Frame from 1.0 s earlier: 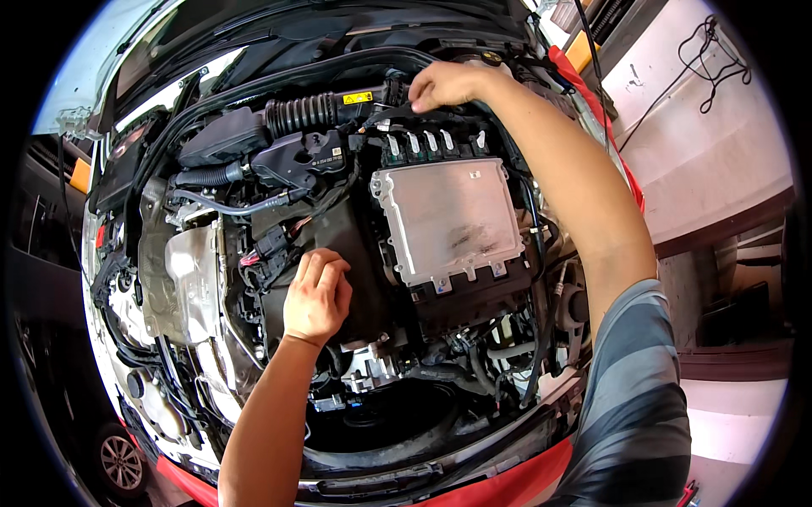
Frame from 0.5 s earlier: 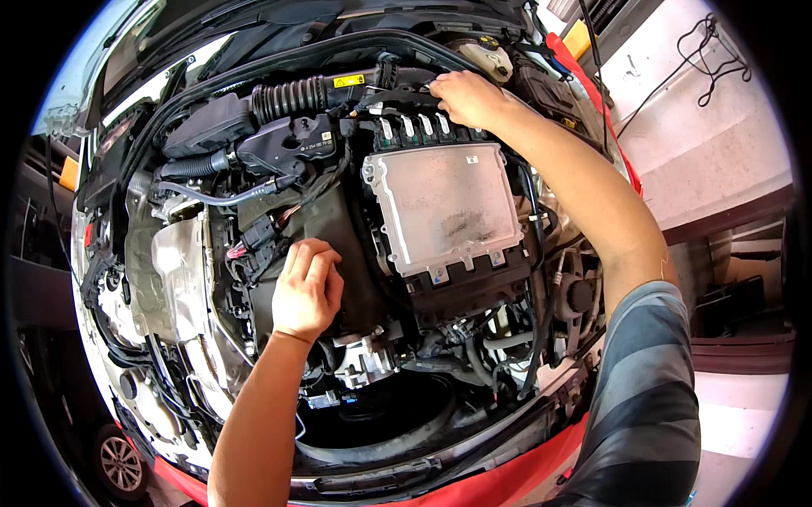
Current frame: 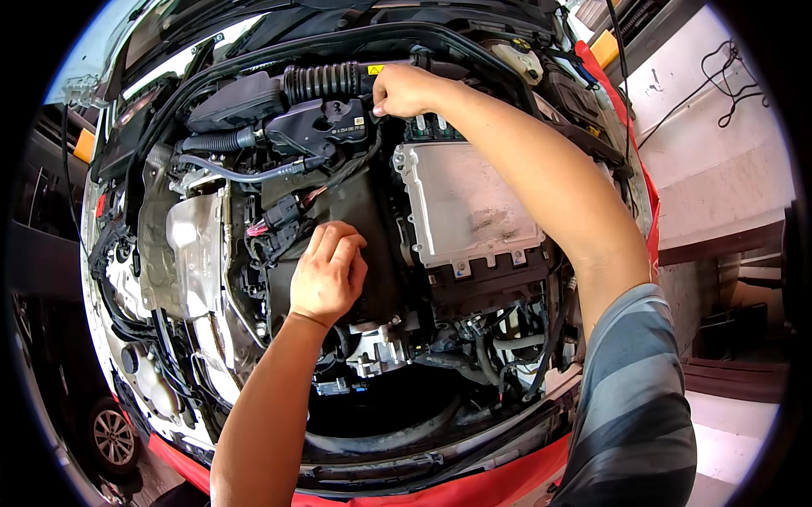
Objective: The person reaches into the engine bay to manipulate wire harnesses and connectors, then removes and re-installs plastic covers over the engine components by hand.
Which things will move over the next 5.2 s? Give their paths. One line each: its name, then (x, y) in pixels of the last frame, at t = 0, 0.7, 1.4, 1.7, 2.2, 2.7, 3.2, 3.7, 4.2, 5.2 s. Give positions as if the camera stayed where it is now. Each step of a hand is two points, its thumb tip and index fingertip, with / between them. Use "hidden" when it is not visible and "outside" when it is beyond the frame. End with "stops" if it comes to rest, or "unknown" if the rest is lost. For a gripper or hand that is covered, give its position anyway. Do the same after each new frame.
left hand: (352, 253)/(360, 244) (353, 250)/(361, 243) (364, 243)/(369, 234) (344, 228)/(354, 219) (299, 273)/(276, 251) (353, 476)/(328, 468) (289, 464)/(284, 470) (291, 472)/(284, 478) (293, 472)/(284, 478) (287, 444)/(276, 455)
right hand: (375, 115)/(377, 108) (373, 121)/(383, 110) (384, 82)/(415, 39) (532, 349)/(550, 301) outside (549, 490)/(554, 479) (321, 309)/(287, 283) (300, 286)/(291, 266) (298, 281)/(294, 269) outside/(518, 506)

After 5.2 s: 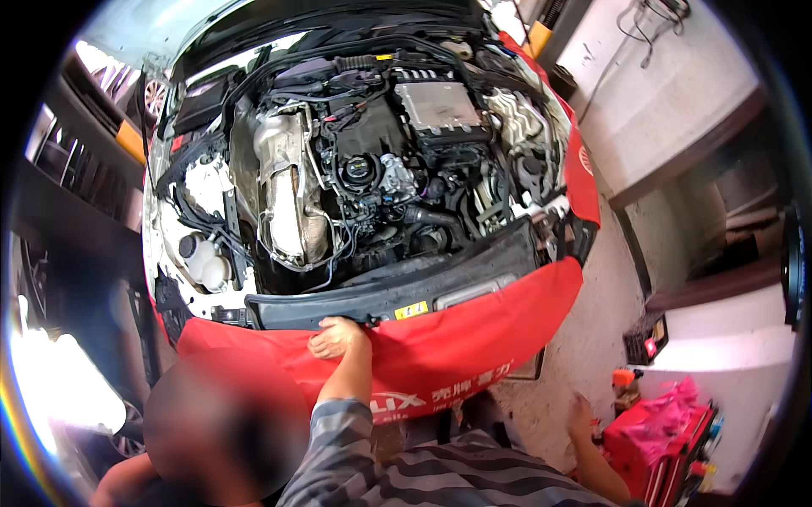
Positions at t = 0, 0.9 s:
left hand: (325, 316)/(313, 332) (405, 354)/(386, 342)
right hand: (539, 377)/(544, 366) outside

